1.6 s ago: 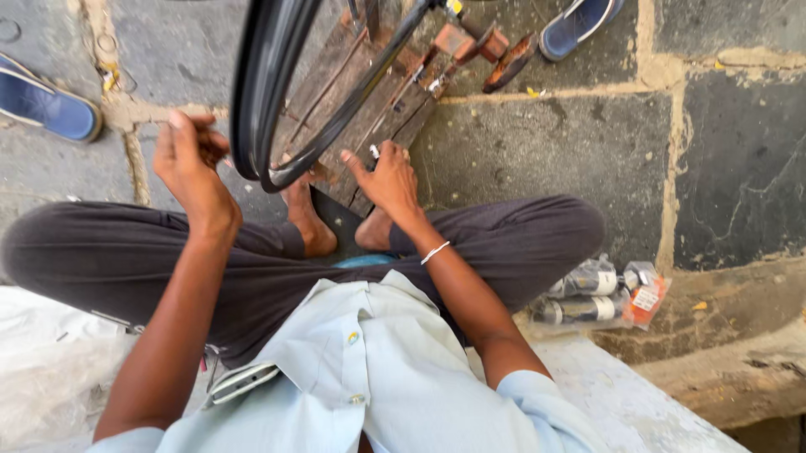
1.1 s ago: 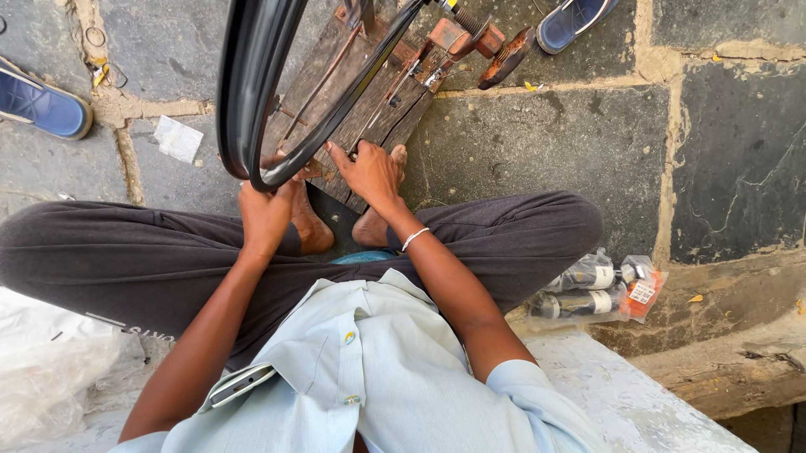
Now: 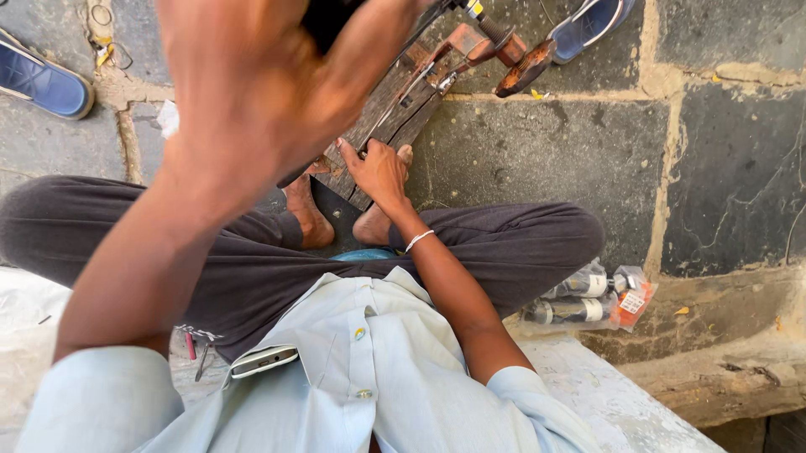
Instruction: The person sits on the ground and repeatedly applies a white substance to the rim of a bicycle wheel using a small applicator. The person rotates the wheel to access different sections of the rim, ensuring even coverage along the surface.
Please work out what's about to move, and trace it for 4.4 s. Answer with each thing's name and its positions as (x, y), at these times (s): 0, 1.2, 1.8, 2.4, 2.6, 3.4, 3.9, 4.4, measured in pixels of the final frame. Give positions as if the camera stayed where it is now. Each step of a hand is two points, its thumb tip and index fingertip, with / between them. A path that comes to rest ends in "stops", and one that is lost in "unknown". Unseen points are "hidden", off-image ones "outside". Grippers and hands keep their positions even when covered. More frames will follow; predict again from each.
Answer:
black spoked bicycle wheel: hidden (327, 71) (325, 81) (341, 48) (353, 22) (403, 2) (388, 31) (394, 15)
small round metal spoke key: (363, 154) (359, 152) (360, 151) hidden hidden hidden hidden (354, 115)
right hand: (339, 144)/(366, 159) (336, 141)/(366, 160) (337, 139)/(367, 157) (305, 140)/(301, 92) (313, 149)/(288, 77) (304, 142)/(335, 97) (358, 127)/(374, 94) (335, 149)/(368, 79)

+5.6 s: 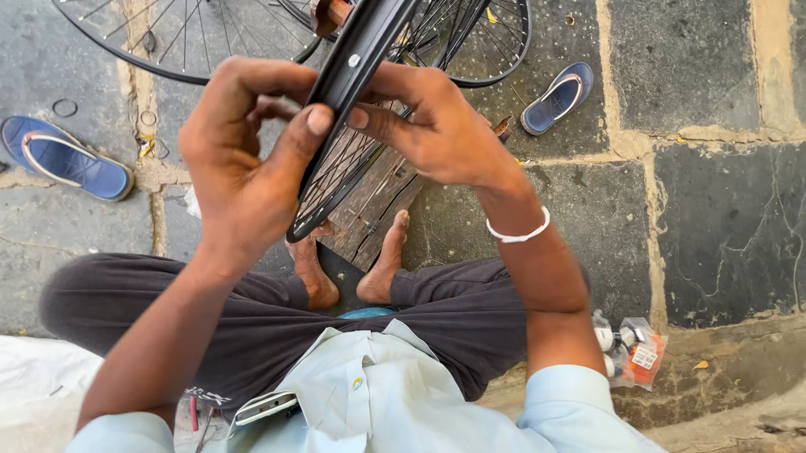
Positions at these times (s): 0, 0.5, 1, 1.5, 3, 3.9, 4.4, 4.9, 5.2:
black spoked bicycle wheel: (365, 88) (372, 85) (357, 136) (361, 148) (358, 138) (354, 139) (351, 135) (348, 131) (368, 104)
small round metal spoke key: hidden (382, 109) (425, 176) (392, 222) (300, 239) (310, 228) (309, 228) (340, 175) hidden
left hand: (322, 116)/(308, 96) (345, 104)/(322, 60) (261, 148)/(269, 153) (308, 178)/(308, 174) (317, 180)/(311, 173) (322, 174)/(306, 173) (320, 171)/(305, 171) (282, 166)/(291, 176) (312, 201)/(287, 159)
right hand: (347, 122)/(337, 102) (351, 124)/(365, 88) (423, 187)/(421, 184) (391, 226)/(390, 227) (282, 230)/(307, 234) (293, 226)/(310, 224) (297, 225)/(313, 226) (337, 193)/(343, 171) (332, 181)/(317, 127)

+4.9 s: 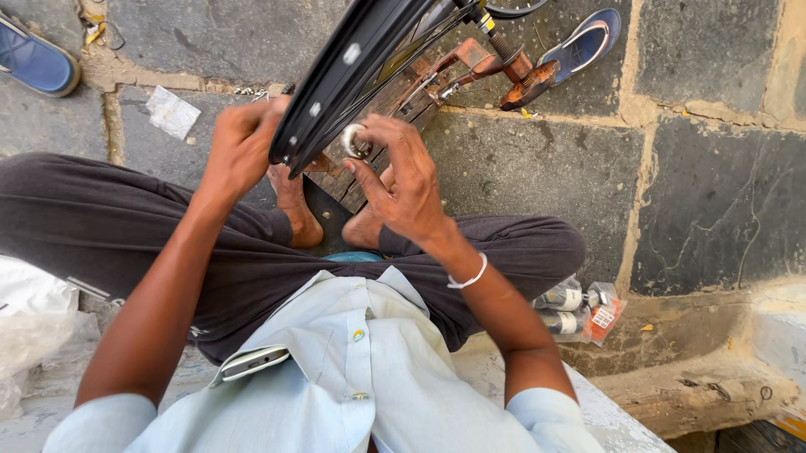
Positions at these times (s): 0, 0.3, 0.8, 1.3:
black spoked bicycle wheel: (353, 73) (396, 54) (431, 23) (445, 25)
left hand: (279, 115)/(287, 126) (335, 182)/(308, 127) (397, 167)/(375, 93) (413, 177)/(415, 55)
right hand: (350, 161)/(360, 136) (363, 162)/(356, 94) (382, 127)/(392, 78) (415, 136)/(445, 91)

